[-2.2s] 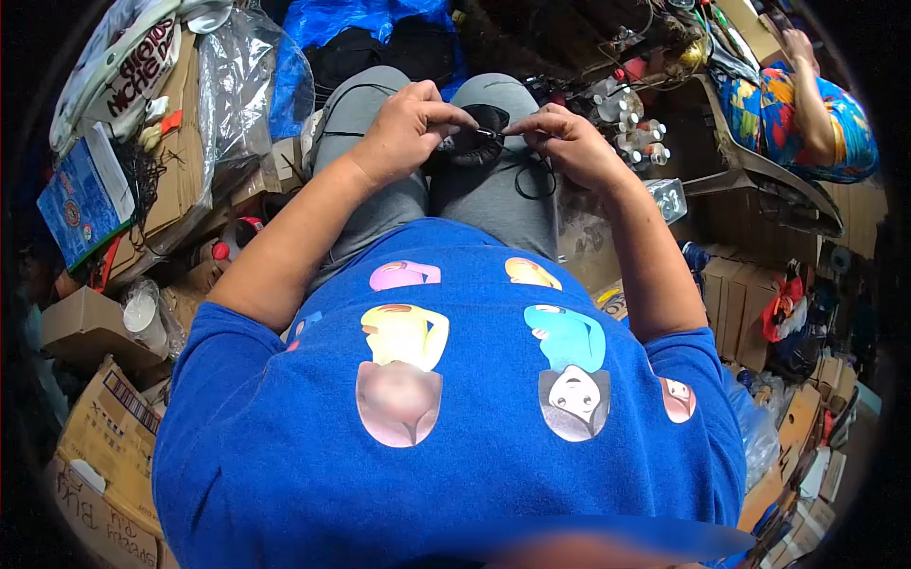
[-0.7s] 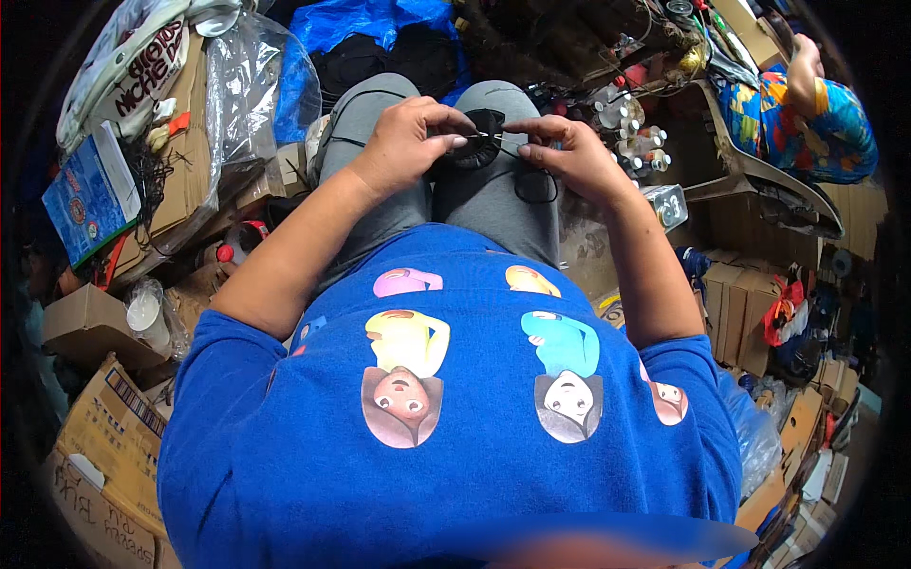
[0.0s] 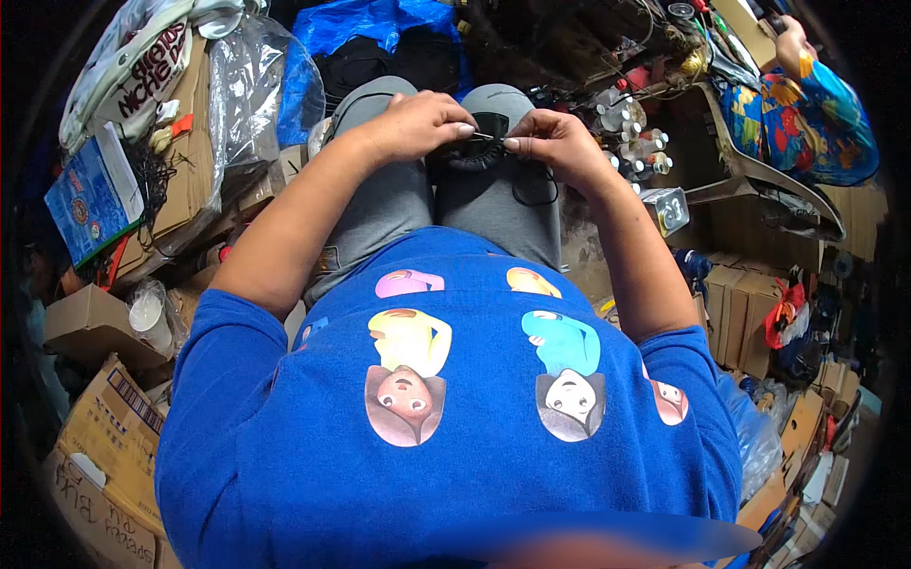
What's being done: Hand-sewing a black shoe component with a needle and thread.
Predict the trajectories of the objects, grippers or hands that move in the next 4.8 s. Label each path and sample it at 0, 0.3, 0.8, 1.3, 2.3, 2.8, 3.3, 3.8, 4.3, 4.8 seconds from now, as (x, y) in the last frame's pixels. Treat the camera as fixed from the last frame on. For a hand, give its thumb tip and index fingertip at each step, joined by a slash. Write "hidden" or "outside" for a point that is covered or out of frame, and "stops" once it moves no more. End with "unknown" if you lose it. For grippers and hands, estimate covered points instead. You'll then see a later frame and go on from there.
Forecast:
sewing needle: (492, 139) (482, 137) (490, 139) (497, 140) (522, 140) hidden hidden hidden hidden (505, 125)
black thread: (532, 182) (533, 183) (533, 183) (530, 183) (523, 166) (521, 164) (521, 163) (509, 174) (528, 153) (523, 156)
left hand: (465, 131)/(465, 123) (443, 133)/(439, 125) (458, 151)/(457, 142) (484, 126)/(475, 112) (470, 138)/(480, 130) (465, 139)/(474, 130) (345, 145)/(350, 135) (456, 148)/(462, 159) unknown
right hand: (506, 148)/(514, 145) (508, 147)/(516, 147) (508, 147)/(517, 147) (504, 148)/(516, 149) (537, 160)/(534, 160) (547, 124)/(548, 115) (577, 145)/(573, 139) (508, 119)/(497, 124) (703, 238)/(706, 230) (521, 130)/(515, 120)

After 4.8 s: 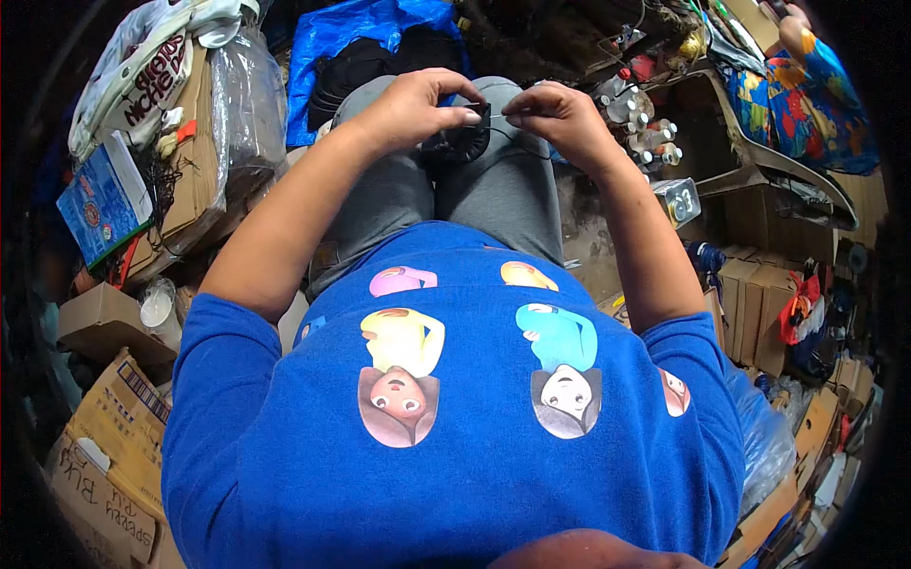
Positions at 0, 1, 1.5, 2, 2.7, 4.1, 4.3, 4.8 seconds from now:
sewing needle: (501, 117) (496, 139) hidden hidden hidden hidden (512, 169) (508, 155)
black thread: (524, 148) hidden hidden (525, 132) (530, 150) (362, 110) (495, 153) (520, 167)
left hand: (472, 113)/(481, 97) (472, 141)/(494, 134) (422, 113)/(432, 75) (371, 50)/(400, 60) (289, 89)/(292, 59) (459, 176)/(462, 155) (450, 127)/(453, 109) (489, 132)/(491, 121)
right hand: (517, 121)/(510, 111) (517, 145)/(508, 142) (496, 150)/(486, 136) (719, 156)/(701, 140) (658, 156)/(658, 140) (501, 155)/(528, 165) (520, 172)/(551, 181) (562, 155)/(563, 158)

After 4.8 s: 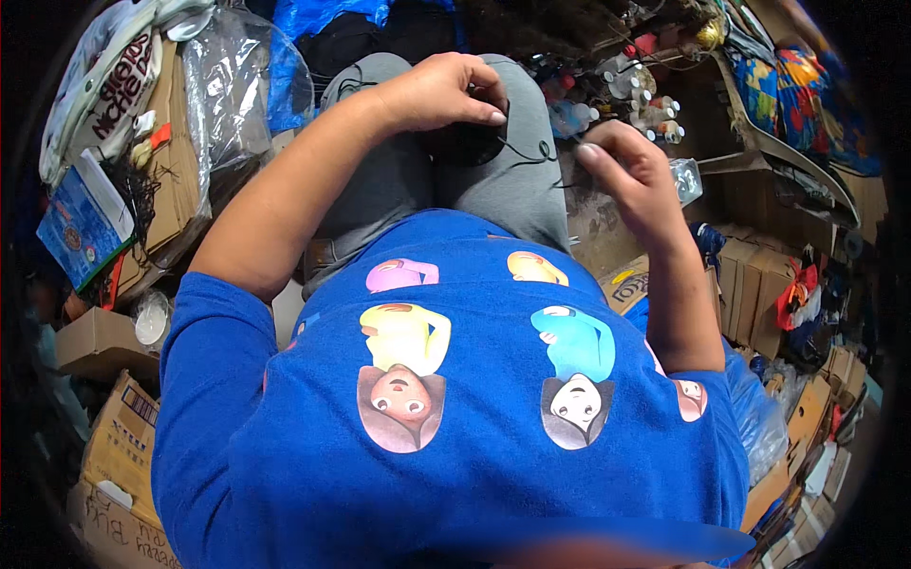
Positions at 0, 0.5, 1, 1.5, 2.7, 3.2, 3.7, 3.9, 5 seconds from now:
black leather shoe piece: (465, 138) (470, 137) (474, 135) (478, 135) (475, 113) (468, 114) (471, 120) (473, 119) (480, 121)
sewing needle: (519, 145) (514, 130) (514, 128) (527, 130) (498, 100) (494, 109) (495, 112) (496, 113) (503, 121)
sewing needle: hidden hidden hidden hidden (406, 105) (424, 116) (437, 125) (442, 129) (491, 116)
black thread: (530, 155) (534, 158) (533, 159) (533, 162) (563, 159) (553, 174) (533, 151) (523, 141) (535, 155)
left hand: (499, 119)/(500, 106) (486, 119)/(505, 114) (499, 117)/(513, 114) (498, 126)/(517, 120) (388, 112)/(399, 98) unknown
right hand: (581, 152)/(581, 154) (550, 149)/(538, 136) (557, 144)/(538, 130) (550, 139)/(530, 127) (510, 92)/(520, 102) (520, 122)/(518, 107) (535, 144)/(515, 124) stops

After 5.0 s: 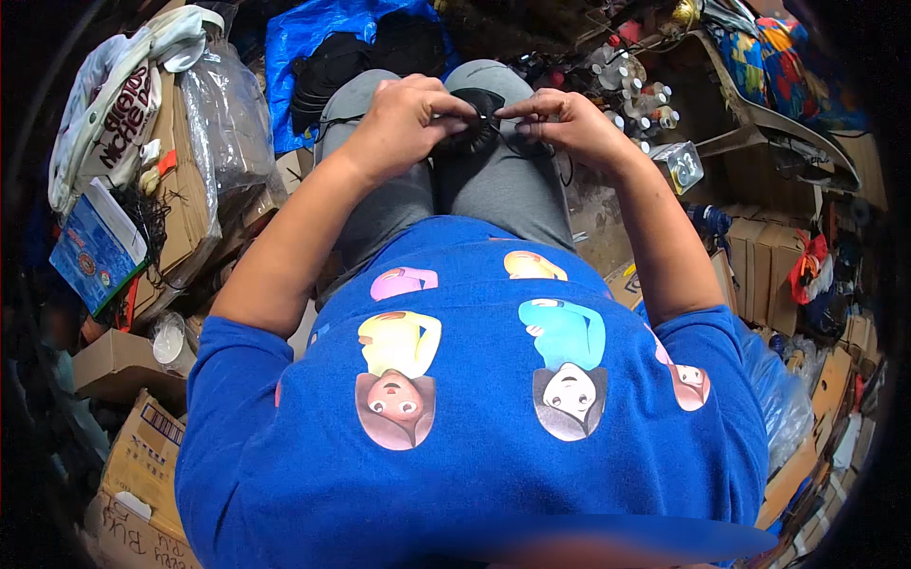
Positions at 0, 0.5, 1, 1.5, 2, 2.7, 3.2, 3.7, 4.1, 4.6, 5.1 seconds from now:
black leather shoe piece: (471, 125) (471, 121) (469, 118) (479, 124) (463, 127) (452, 115) (452, 115) (457, 122) (459, 123) stops
sewing needle: (492, 122) (499, 120) (504, 113) (534, 100) hidden hidden hidden (502, 97) (496, 112) (491, 124) hidden
black thread: (530, 152) (529, 152) (548, 150) (529, 152) (348, 103) (364, 114) (520, 128) stops
left hand: (452, 125)/(468, 114) (452, 126)/(461, 110) (455, 114)/(448, 109) (479, 115)/(480, 107) (447, 129)/(452, 121) (506, 183)/(508, 204) (68, 189)/(59, 186) (475, 110)/(475, 95) (481, 114)/(481, 105) (474, 126)/(491, 119) (474, 115)/(480, 89)
right hand: (522, 136)/(502, 120) (514, 132)/(499, 113) (512, 119)/(513, 109) (561, 93)/(560, 89) (510, 124)/(506, 120) (558, 56)/(518, 78) (698, 212)/(700, 207) (522, 106)/(515, 92) (514, 114)/(504, 102) (518, 139)/(505, 127) (504, 128)/(505, 120)

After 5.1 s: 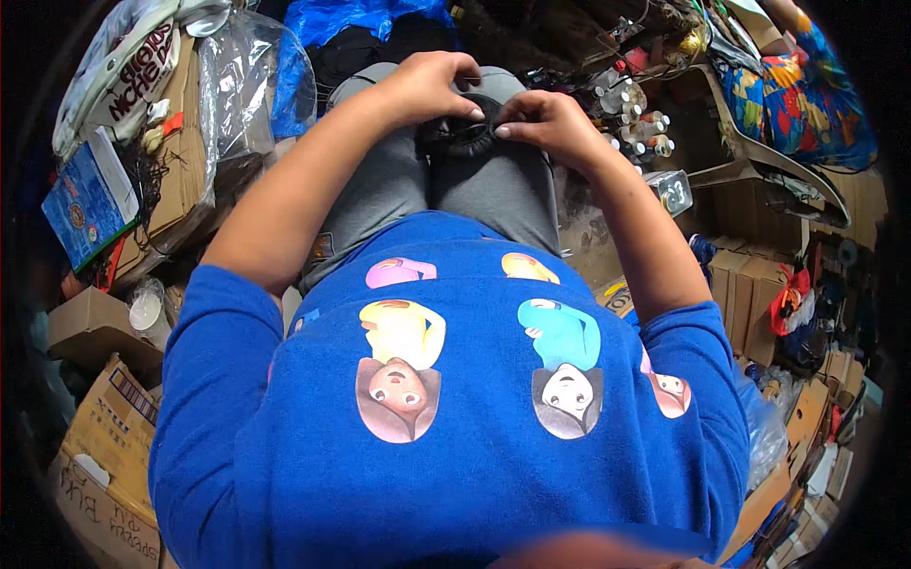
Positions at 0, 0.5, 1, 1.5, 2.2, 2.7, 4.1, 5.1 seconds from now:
black thread: (524, 132) (524, 129) (519, 132) (511, 144) (519, 144) (517, 142) hidden (514, 151)
left hand: (475, 118)/(485, 94) (332, 7)/(338, 42) (308, 15)/(317, 24) (497, 124)/(496, 111) (483, 114)/(494, 112) (490, 114)/(498, 111) (468, 103)/(483, 93) (444, 125)/(460, 118)
right hand: (503, 133)/(504, 126) (640, 172)/(633, 173) (649, 178)/(646, 174) (520, 145)/(543, 151) (531, 133)/(517, 122) (530, 128)/(520, 121) (507, 137)/(502, 122) (523, 138)/(505, 123)

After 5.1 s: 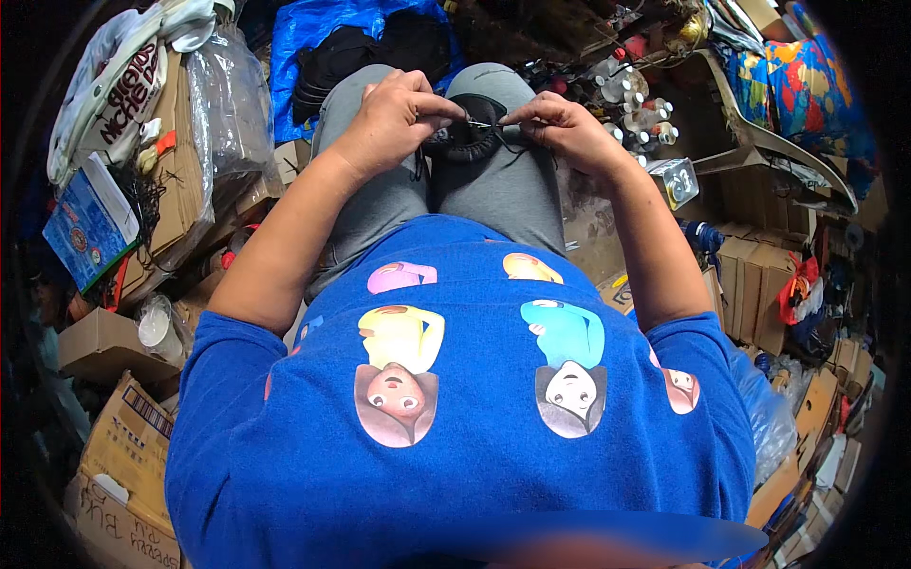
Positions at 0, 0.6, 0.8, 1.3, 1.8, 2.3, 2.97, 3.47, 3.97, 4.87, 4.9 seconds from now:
sewing needle: (475, 122) (417, 91) hidden hidden hidden (475, 119) (471, 123) (476, 122) (473, 120) hidden hidden
black thread: (515, 149) (518, 148) (337, 59) (321, 120) (358, 113) (330, 129) (511, 152) (339, 130) (349, 122) (521, 133) (518, 132)
left hand: (442, 126)/(458, 118) (396, 96)/(404, 85) (188, 78)/(196, 70) (52, 183)/(57, 173) (188, 74)/(189, 65) (442, 133)/(457, 118) (430, 125)/(457, 114) (441, 129)/(463, 117) (472, 132)/(475, 118) (466, 120)/(469, 117) (465, 121)/(467, 118)
right hand: (524, 135)/(504, 121) (529, 140)/(505, 124) (524, 140)/(503, 123) (526, 140)/(505, 122) (524, 153)/(506, 130) (525, 150)/(506, 129) (524, 134)/(502, 124) (518, 142)/(497, 121) (499, 128)/(494, 117) (555, 83)/(558, 77) (548, 89)/(551, 81)

